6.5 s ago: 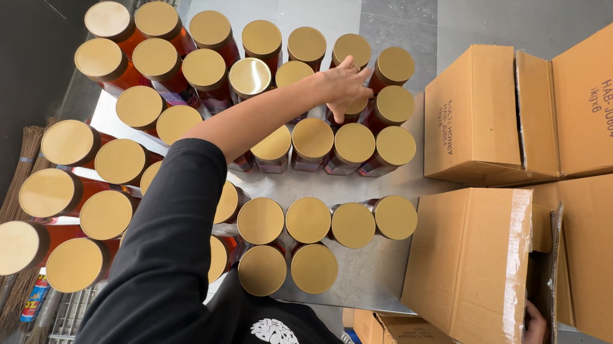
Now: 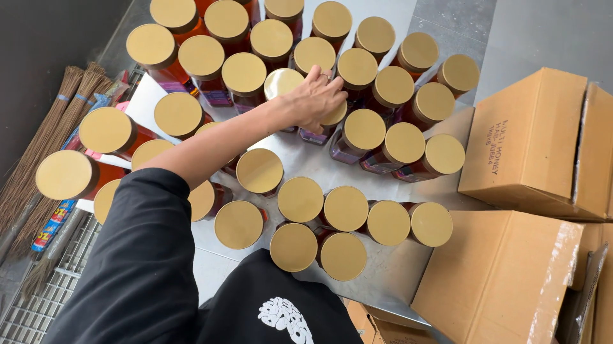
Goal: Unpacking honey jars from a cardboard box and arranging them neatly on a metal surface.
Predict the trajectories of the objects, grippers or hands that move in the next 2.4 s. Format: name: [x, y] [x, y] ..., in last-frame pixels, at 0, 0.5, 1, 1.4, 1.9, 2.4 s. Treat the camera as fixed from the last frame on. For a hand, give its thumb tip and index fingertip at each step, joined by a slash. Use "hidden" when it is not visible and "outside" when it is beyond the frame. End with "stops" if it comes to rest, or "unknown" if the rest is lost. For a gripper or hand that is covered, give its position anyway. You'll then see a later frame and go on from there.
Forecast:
gold-lidded honey jar: [357, 138] [357, 137] [358, 129] [351, 118] stops
gold-lidded honey jar: [395, 150] [395, 150] [395, 150] [386, 148] [387, 142] [388, 132]
left hand: [316, 133]/[335, 98] [353, 154]/[370, 105] [352, 146]/[370, 101] [383, 168]/[407, 120] [378, 158]/[398, 117] [406, 171]/[437, 120]

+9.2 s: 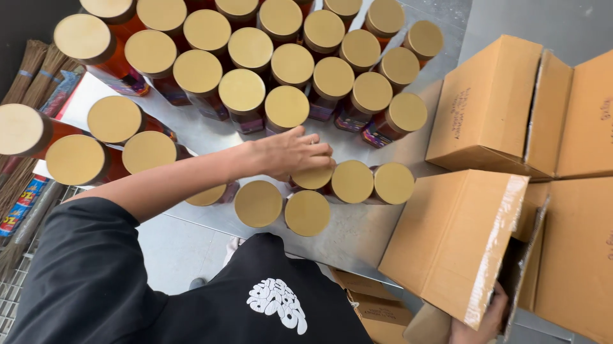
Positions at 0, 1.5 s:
gold-lidded honey jar: [309, 174] [317, 118]
gold-lidded honey jar: [349, 183] [345, 153]
left hand: [284, 177]/[333, 161] [340, 170]/[357, 133]
right hand: [459, 285]/[488, 287] [438, 283]/[476, 277]

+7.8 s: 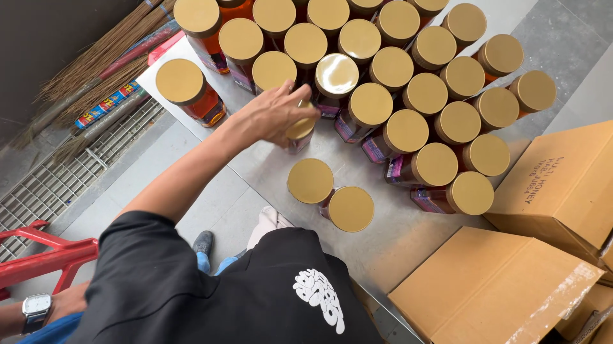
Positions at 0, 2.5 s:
gold-lidded honey jar: [347, 208] [382, 172]
gold-lidded honey jar: [298, 126] [314, 112]
left hand: [283, 146]/[318, 118] [366, 186]/[405, 178]

